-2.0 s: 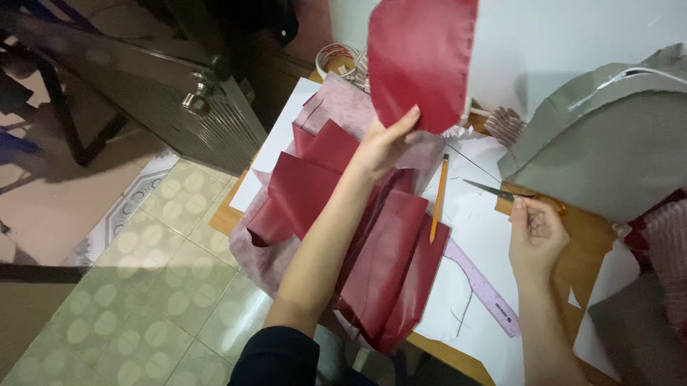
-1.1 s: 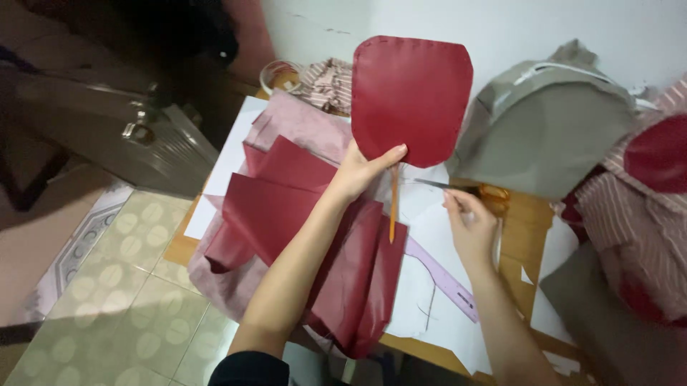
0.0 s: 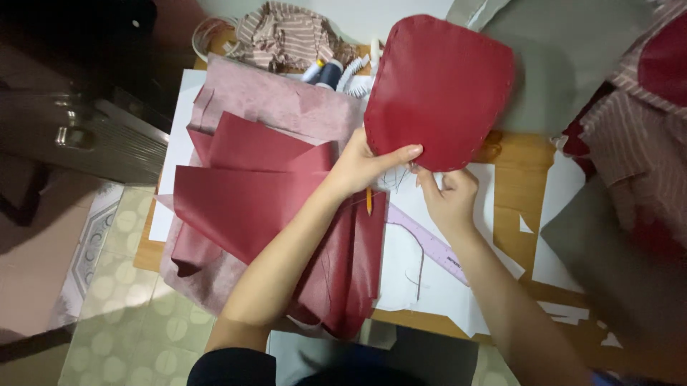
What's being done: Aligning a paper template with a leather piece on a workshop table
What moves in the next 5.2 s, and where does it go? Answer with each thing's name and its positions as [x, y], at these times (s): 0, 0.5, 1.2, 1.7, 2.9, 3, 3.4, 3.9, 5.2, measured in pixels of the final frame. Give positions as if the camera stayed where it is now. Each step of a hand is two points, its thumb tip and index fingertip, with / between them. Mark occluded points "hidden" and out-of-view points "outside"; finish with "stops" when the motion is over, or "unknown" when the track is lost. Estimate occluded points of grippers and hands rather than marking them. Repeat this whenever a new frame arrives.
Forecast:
rounded red leather piece with stitched edge: [437, 92] [440, 98] [438, 109] [439, 146] [430, 88] [427, 95] stops
left hand: [422, 154]/[415, 147] [424, 155]/[421, 140] [415, 173]/[415, 145] [405, 166]/[397, 154] [403, 167]/[411, 144] [400, 163]/[407, 144] [404, 159]/[408, 144] [421, 173]/[421, 129] [414, 177]/[415, 133]
right hand: [422, 163]/[421, 179] [427, 166]/[429, 172] [433, 170]/[432, 172] [400, 127]/[405, 132] [431, 159]/[431, 157] [429, 158]/[428, 158] [429, 159]/[428, 158] [425, 164]/[425, 158] [432, 160]/[433, 153]

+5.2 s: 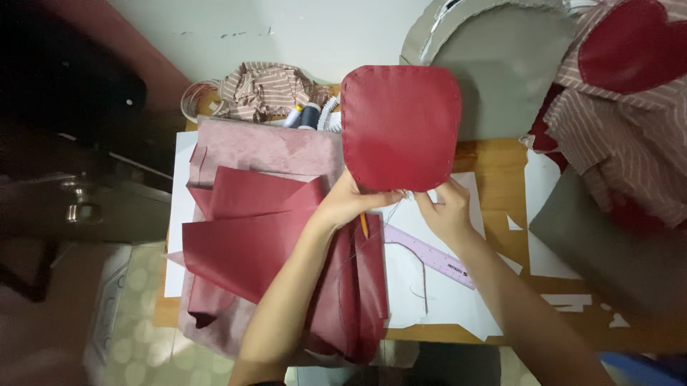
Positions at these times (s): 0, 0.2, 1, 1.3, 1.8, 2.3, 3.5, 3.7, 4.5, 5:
rounded red leather piece with stitched edge: [400, 128] [404, 133] [392, 128] [383, 169] [383, 132] [373, 128] [348, 109] [345, 109] [398, 125] [404, 129]
sewing needle with thread: hidden hidden hidden hidden hidden hidden [450, 146] [467, 140] [403, 190] [406, 191]
left hand: [404, 203]/[398, 161] [398, 203]/[395, 168] [396, 204]/[390, 164] [393, 195]/[389, 163] [388, 184]/[386, 163] [376, 179]/[377, 176] [352, 164]/[356, 161] [349, 164]/[353, 161] [384, 179]/[382, 180] [390, 181]/[386, 176]
right hand: [419, 183]/[419, 177] [418, 185]/[419, 180] [415, 182]/[414, 175] [416, 180]/[417, 175] [420, 174]/[420, 169] [428, 165]/[429, 158] [455, 151]/[453, 146] [468, 148]/[469, 142] [406, 189]/[406, 189] [411, 190]/[410, 202]

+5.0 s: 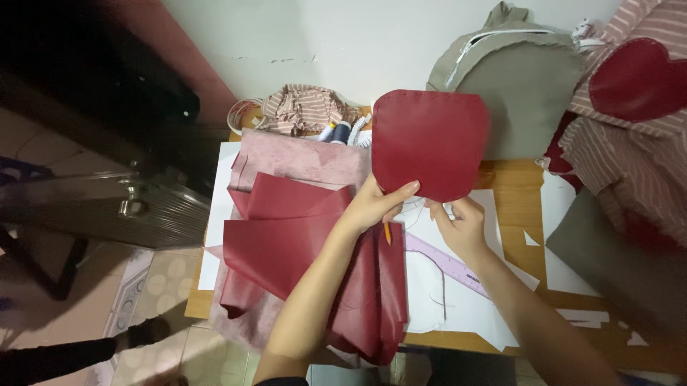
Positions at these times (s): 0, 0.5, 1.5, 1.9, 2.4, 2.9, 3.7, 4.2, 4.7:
rounded red leather piece with stitched edge: [428, 144] [409, 134] [419, 140] [425, 144] [423, 145] [410, 138] [422, 144] [421, 143] [415, 140]
left hand: [413, 189]/[410, 185] [401, 180]/[401, 177] [406, 185]/[403, 191] [413, 188]/[409, 194] [411, 186]/[410, 188] [402, 182]/[404, 179] [411, 185]/[407, 195] [412, 185]/[409, 191] [406, 183]/[405, 181]
right hand: [432, 200]/[431, 210] [439, 190]/[434, 193] [434, 196]/[435, 194] [431, 197]/[429, 199] [428, 200]/[429, 199] [437, 192]/[438, 187] [426, 200]/[426, 207] stops

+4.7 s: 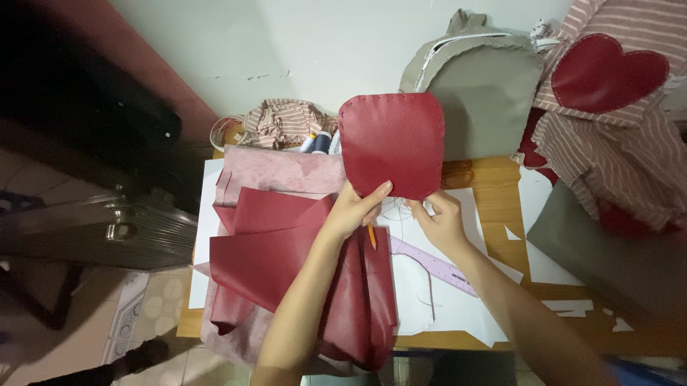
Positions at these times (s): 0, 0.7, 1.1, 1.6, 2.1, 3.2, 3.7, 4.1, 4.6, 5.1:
left hand: [387, 187]/[386, 186] [379, 184]/[382, 182] [384, 185]/[384, 185] [387, 188]/[384, 196] [391, 189]/[385, 200] [383, 182]/[380, 192] [382, 182]/[380, 189] [390, 188]/[385, 200] stops
right hand: [410, 197]/[412, 208] [413, 193]/[412, 193] [417, 191]/[415, 183] [414, 197]/[419, 189] [407, 202]/[407, 208] [412, 194]/[410, 195] [418, 191]/[413, 187] [409, 201]/[408, 203] [408, 202]/[408, 206] [408, 202]/[406, 200]

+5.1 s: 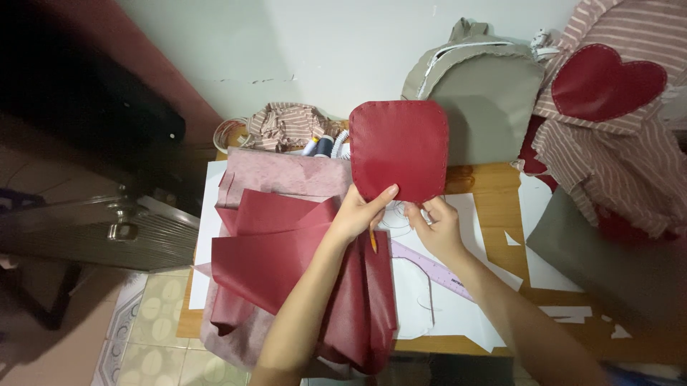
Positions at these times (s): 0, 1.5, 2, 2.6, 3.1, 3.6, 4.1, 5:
left hand: [392, 190]/[387, 204] [385, 185]/[383, 188] [392, 190]/[388, 200] [391, 190]/[385, 203] [387, 187]/[386, 195] [388, 188]/[386, 195] [390, 191]/[387, 201] [391, 190]/[387, 204]

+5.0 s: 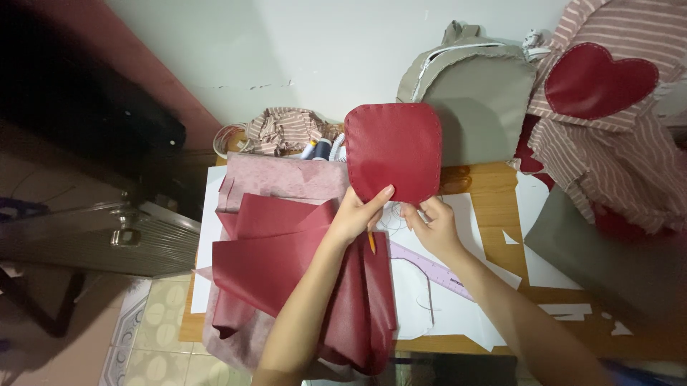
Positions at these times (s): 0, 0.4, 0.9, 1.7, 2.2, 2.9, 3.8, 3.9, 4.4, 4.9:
rounded red leather piece with stitched edge: [393, 152] [387, 150] [383, 148] [364, 139] [349, 135] [328, 129] [389, 150] stops
sewing needle with thread: hidden hidden hidden [438, 172] [446, 168] [452, 166] [403, 202] [403, 202] hidden hidden
left hand: [388, 191]/[385, 205] [385, 187]/[382, 195] [381, 187]/[381, 190] [366, 179]/[370, 174] [355, 173]/[353, 178] [343, 166]/[337, 165] [387, 185]/[382, 203] stops
right hand: [405, 205]/[404, 209] [407, 203]/[406, 211] [413, 196]/[411, 192] [440, 176]/[439, 172] [449, 173]/[448, 168] [456, 172]/[455, 167] [402, 202]/[401, 198] [402, 204]/[401, 201] stops

